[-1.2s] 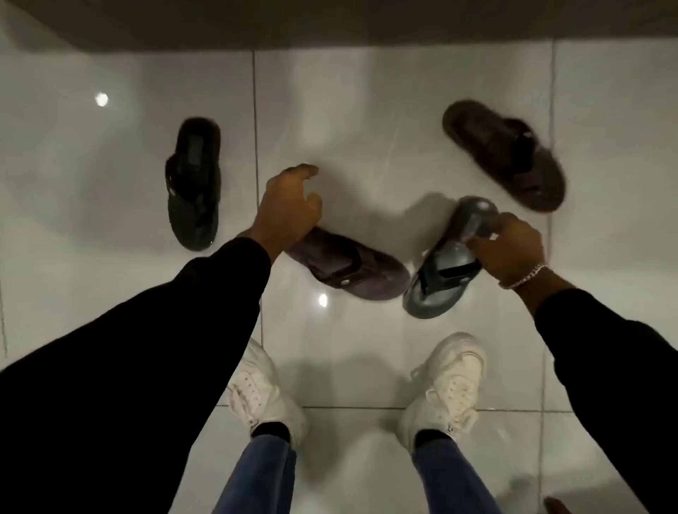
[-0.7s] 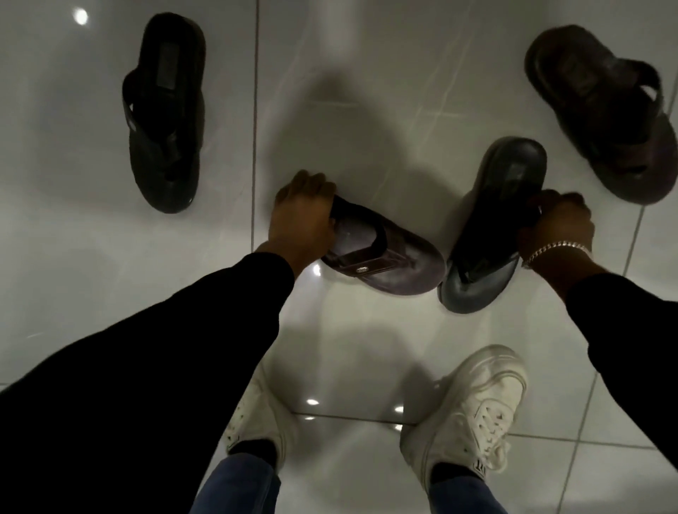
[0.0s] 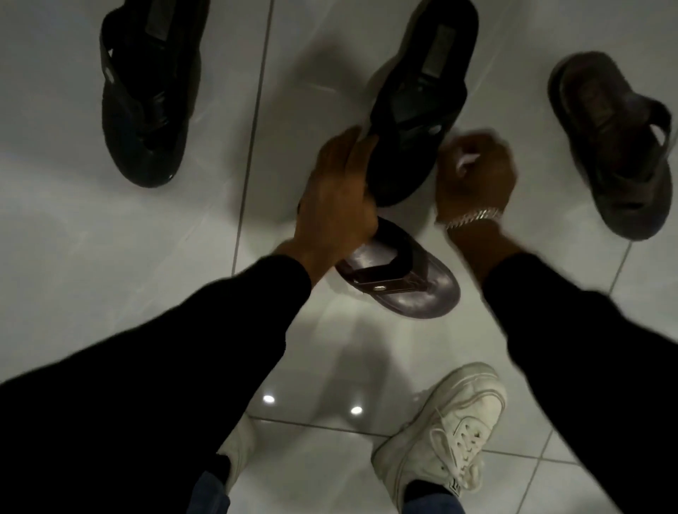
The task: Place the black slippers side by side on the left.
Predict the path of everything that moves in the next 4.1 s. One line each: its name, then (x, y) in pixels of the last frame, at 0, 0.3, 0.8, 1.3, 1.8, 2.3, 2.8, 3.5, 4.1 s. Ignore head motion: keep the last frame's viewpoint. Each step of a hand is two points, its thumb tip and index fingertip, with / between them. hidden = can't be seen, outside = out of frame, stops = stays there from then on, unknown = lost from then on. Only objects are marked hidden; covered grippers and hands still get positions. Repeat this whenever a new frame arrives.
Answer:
black slipper: (151, 76) (151, 76) (151, 76) (162, 73) (139, 87) (128, 74) (148, 39) outside (118, 30)
black slipper: (421, 101) (421, 107) (348, 122) (312, 131) (225, 107) (217, 87) (230, 59) outside (217, 65)
brown slipper: (390, 265) (389, 263) (519, 225) (529, 195) stops
left hand: (364, 187)/(368, 140) (401, 150)/(421, 119) (324, 153)/(331, 117) (140, 59)/(111, 51) (118, 83)/(107, 61) (107, 82)/(86, 59) (133, 49)/(108, 8) outside outside
right hand: (448, 145)/(454, 148) (423, 262)/(437, 253) (559, 223)/(581, 220) (325, 125)/(352, 118) (254, 105)/(273, 120) (226, 97)/(249, 115) (237, 47)/(247, 71) outside outside/(256, 70)

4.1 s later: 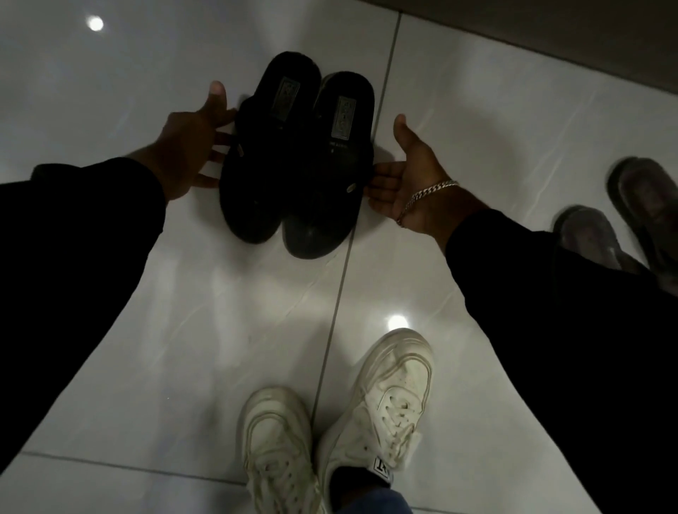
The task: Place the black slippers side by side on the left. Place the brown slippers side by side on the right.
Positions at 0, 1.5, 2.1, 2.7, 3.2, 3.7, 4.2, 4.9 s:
black slipper: (269, 146) (296, 149) hidden hidden hidden hidden hidden hidden
black slipper: (331, 165) (332, 187) (332, 187) (332, 187) hidden hidden hidden hidden
brown slipper: (595, 244) (595, 244) (604, 285) (616, 260) outside outside outside outside
brown slipper: (650, 217) (650, 217) outside outside outside outside outside outside
left hand: (220, 82)/(244, 115) (431, 200)/(426, 194) (658, 312)/(597, 289) (661, 281)/(630, 260) outside outside outside outside
right hand: (392, 118)/(367, 171) (624, 178)/(541, 228) outside outside outside outside outside outside

